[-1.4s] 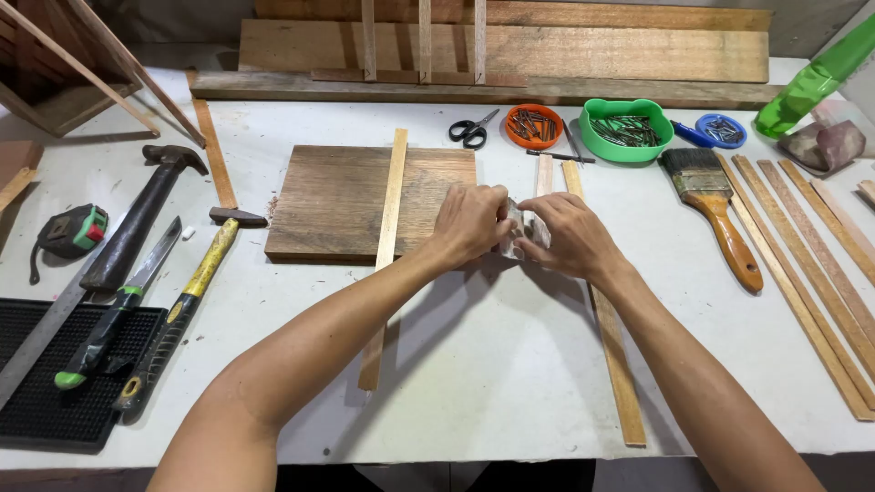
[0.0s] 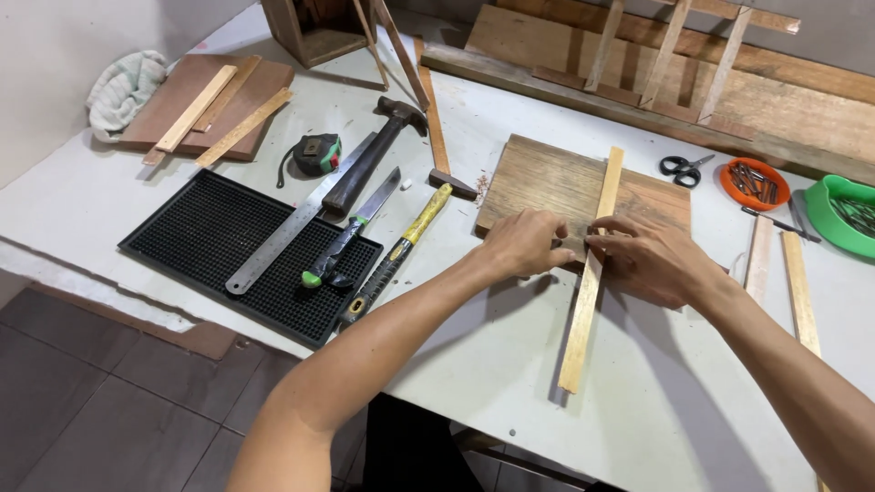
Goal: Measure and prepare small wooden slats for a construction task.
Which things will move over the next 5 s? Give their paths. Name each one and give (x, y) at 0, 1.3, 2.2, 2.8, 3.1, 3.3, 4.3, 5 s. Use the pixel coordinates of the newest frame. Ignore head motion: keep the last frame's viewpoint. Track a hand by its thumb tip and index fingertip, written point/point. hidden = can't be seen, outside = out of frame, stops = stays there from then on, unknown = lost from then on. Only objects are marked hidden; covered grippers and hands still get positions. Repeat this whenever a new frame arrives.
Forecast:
long thin wooden slat: (592, 269) (707, 255) (674, 222) (677, 211) (668, 216) (664, 219) (694, 226) (694, 226)
piece of sandpaper: hidden (712, 290) (712, 290) (712, 290) (712, 290) (712, 290) (746, 297) (748, 283)
left hand: (570, 259)/(560, 245) (602, 235)/(587, 233) (561, 211)/(566, 204) (569, 188)/(573, 194) (558, 185)/(570, 191) (566, 191)/(570, 198) (746, 283)/(696, 271) (724, 272)/(710, 274)
right hand: (603, 273)/(584, 239) (683, 251)/(687, 249) (609, 218)/(608, 211) (626, 211)/(624, 203) (613, 213)/(616, 208) (617, 220)/(613, 209) (758, 282)/(752, 245) (765, 269)/(758, 259)

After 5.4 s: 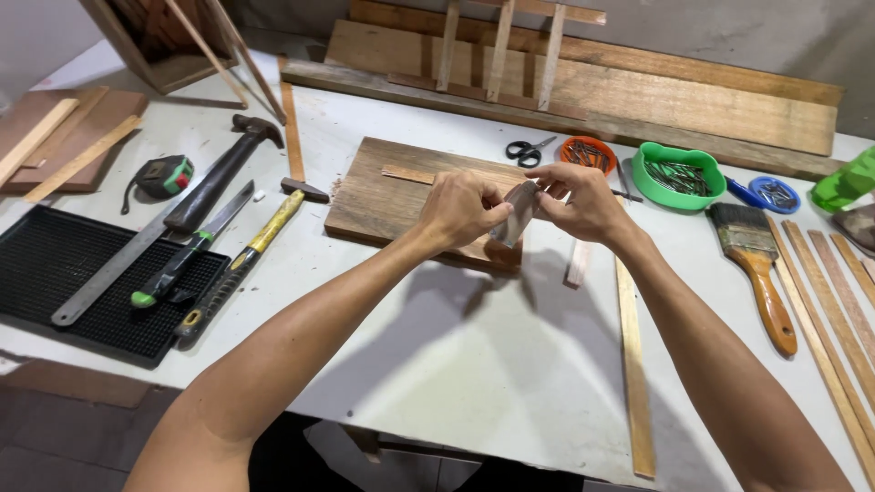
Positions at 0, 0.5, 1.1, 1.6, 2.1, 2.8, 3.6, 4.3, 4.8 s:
piece of sandpaper: (515, 213) (353, 203) (326, 186) (434, 173) (406, 175) (416, 171) (399, 167) (431, 159) (458, 172)
left hand: (508, 207)/(501, 210) (355, 204)/(350, 209) (345, 191)/(360, 177) (435, 177)/(443, 177) (396, 184)/(418, 187) (398, 184)/(425, 188) (392, 179)/(407, 188) (429, 183)/(439, 186) (449, 191)/(460, 199)
right hand: (539, 196)/(529, 173) (394, 181)/(384, 175) (374, 183)/(364, 177) (472, 200)/(465, 185) (466, 197)/(459, 195) (470, 195)/(468, 187) (460, 195)/(460, 188) (486, 187)/(478, 184) (486, 196)/(482, 190)

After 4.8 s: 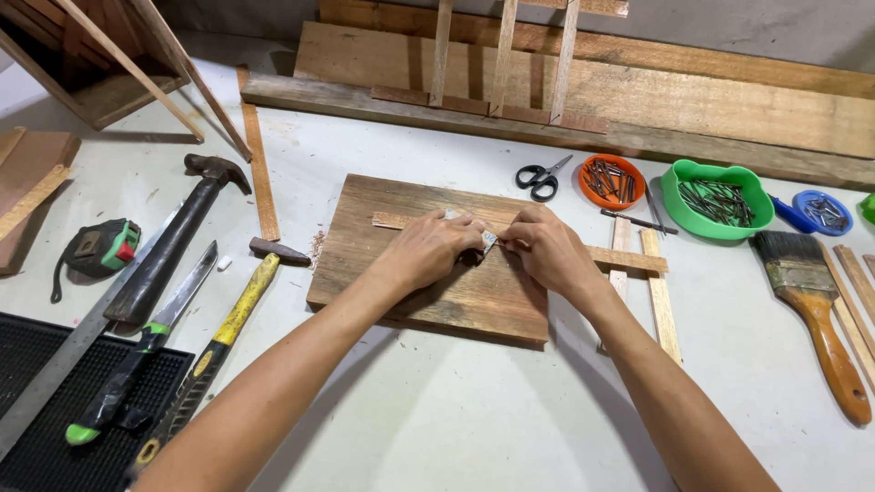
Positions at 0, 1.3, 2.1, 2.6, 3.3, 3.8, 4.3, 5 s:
long thin wooden slat: (517, 242) (525, 235) (458, 227) (468, 253) (501, 276) (489, 267) stops
piece of sandpaper: (480, 236) (458, 222) (405, 228) (419, 239) (388, 236) (415, 248) (419, 248) (383, 234)
left hand: (466, 244)/(479, 251) (432, 229)/(465, 231) (399, 244)/(422, 233) (409, 253)/(435, 243) (390, 245)/(409, 236) (421, 260)/(433, 253) (421, 262)/(440, 252) (391, 249)/(410, 241)
right hand: (508, 246)/(503, 238) (523, 239)/(522, 234) (454, 234)/(447, 226) (457, 254)/(459, 244) (477, 272)/(478, 270) (463, 259)/(475, 262) (461, 268)/(472, 262) (466, 262)/(473, 265)

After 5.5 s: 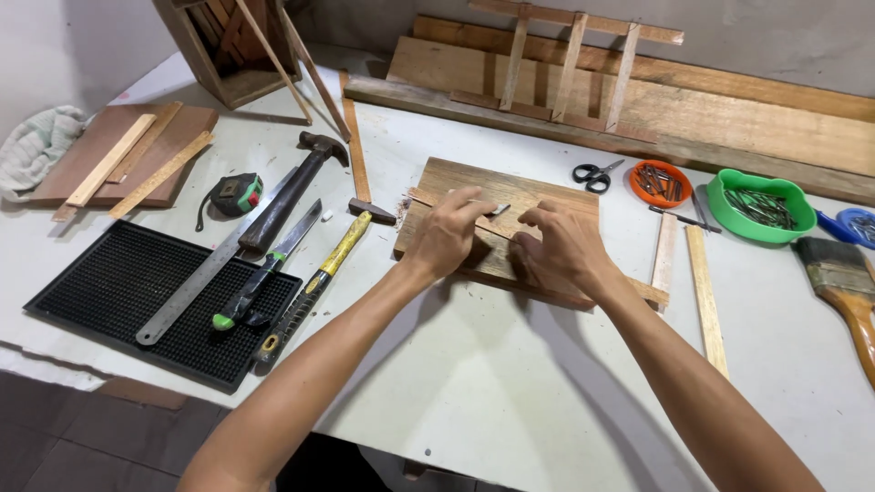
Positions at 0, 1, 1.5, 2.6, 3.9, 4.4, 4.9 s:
long thin wooden slat: (530, 243) (548, 234) (548, 234) (533, 242) (539, 238) stops
piece of sandpaper: (492, 210) (717, 256) (728, 263) stops
knife with black and green handle: (269, 262) (269, 262) (269, 262) (269, 262) (241, 253) (243, 252) (337, 239)
left hand: (475, 214)/(490, 206) (741, 243)/(742, 219) (748, 255)/(737, 247) (623, 258)/(620, 241) (265, 262)/(246, 239) (257, 260)/(249, 243) (345, 247)/(346, 229)
right hand: (518, 238)/(524, 223) (757, 262)/(762, 262) (769, 267)/(772, 264) (658, 258)/(658, 239) (273, 245)/(260, 236) (274, 247)/(256, 237) (368, 230)/(361, 219)

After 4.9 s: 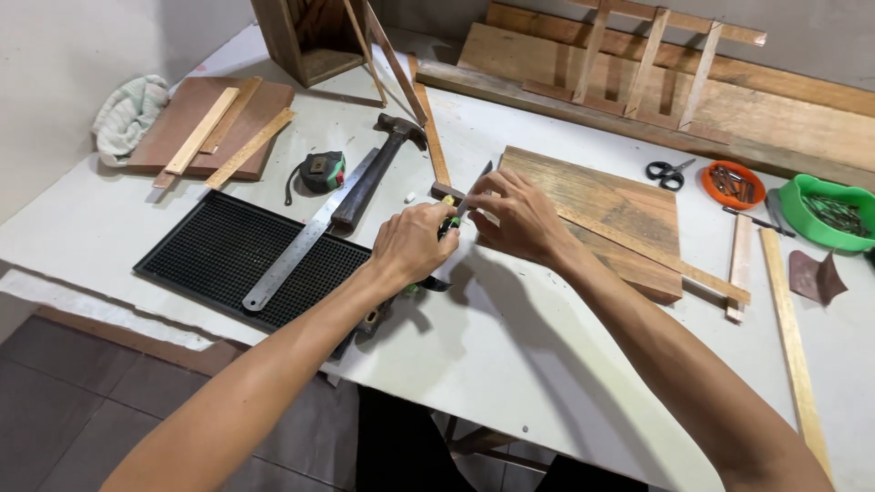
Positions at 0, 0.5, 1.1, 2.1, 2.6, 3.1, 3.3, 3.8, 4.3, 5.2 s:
long thin wooden slat: (629, 243) (609, 238) (631, 235) (633, 237) (628, 231) (627, 232) (627, 234) (631, 236) stops
knife with black and green handle: (450, 223) (465, 195) (470, 193) (476, 208) (485, 207) (484, 204) (486, 203) (489, 201) (488, 204) (489, 219)
left hand: (454, 231)/(453, 214) (467, 204)/(464, 196) (476, 209)/(471, 194) (476, 230)/(478, 189) (485, 224)/(483, 182) (482, 222)/(481, 181) (482, 224)/(483, 181) (485, 219)/(486, 178) (488, 221)/(490, 183) (490, 238)/(487, 201)
right hand: (473, 216)/(466, 205) (499, 194)/(504, 183) (507, 184)/(507, 183) (501, 190)/(504, 179) (505, 193)/(506, 187) (503, 193)/(505, 187) (503, 195)/(504, 190) (506, 195)/(507, 188) stops

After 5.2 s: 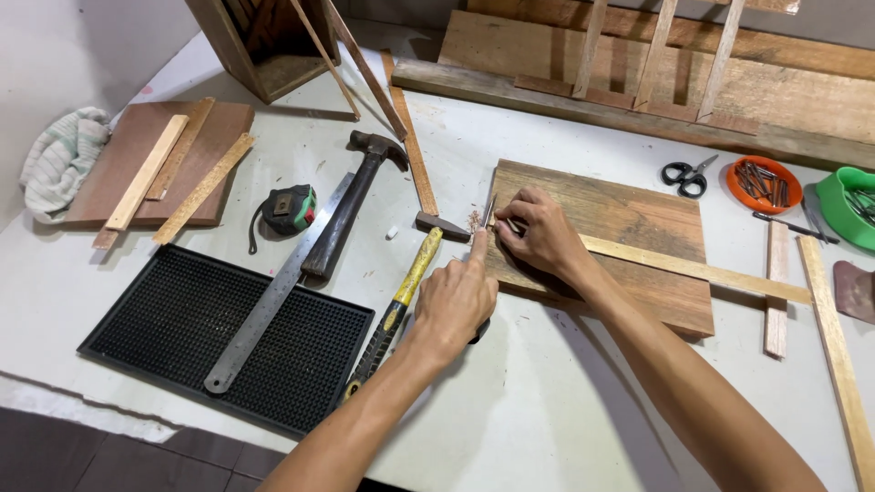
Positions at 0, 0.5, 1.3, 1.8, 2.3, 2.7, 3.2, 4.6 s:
knife with black and green handle: (474, 262) (463, 290) (466, 283) (474, 270) (467, 288) (408, 274) (327, 299) (339, 304)
left hand: (479, 278)/(473, 232) (463, 311)/(457, 257) (472, 299)/(466, 248) (477, 289)/(473, 238) (471, 312)/(466, 255) (406, 294)/(403, 238) (323, 317)/(322, 294) (571, 240)/(566, 238)
right hand: (500, 225)/(500, 217) (497, 220)/(498, 214) (500, 221)/(501, 214) (501, 221)/(500, 214) (503, 221)/(505, 214) (469, 228)/(465, 207) (371, 282)/(360, 249) (646, 254)/(646, 242)

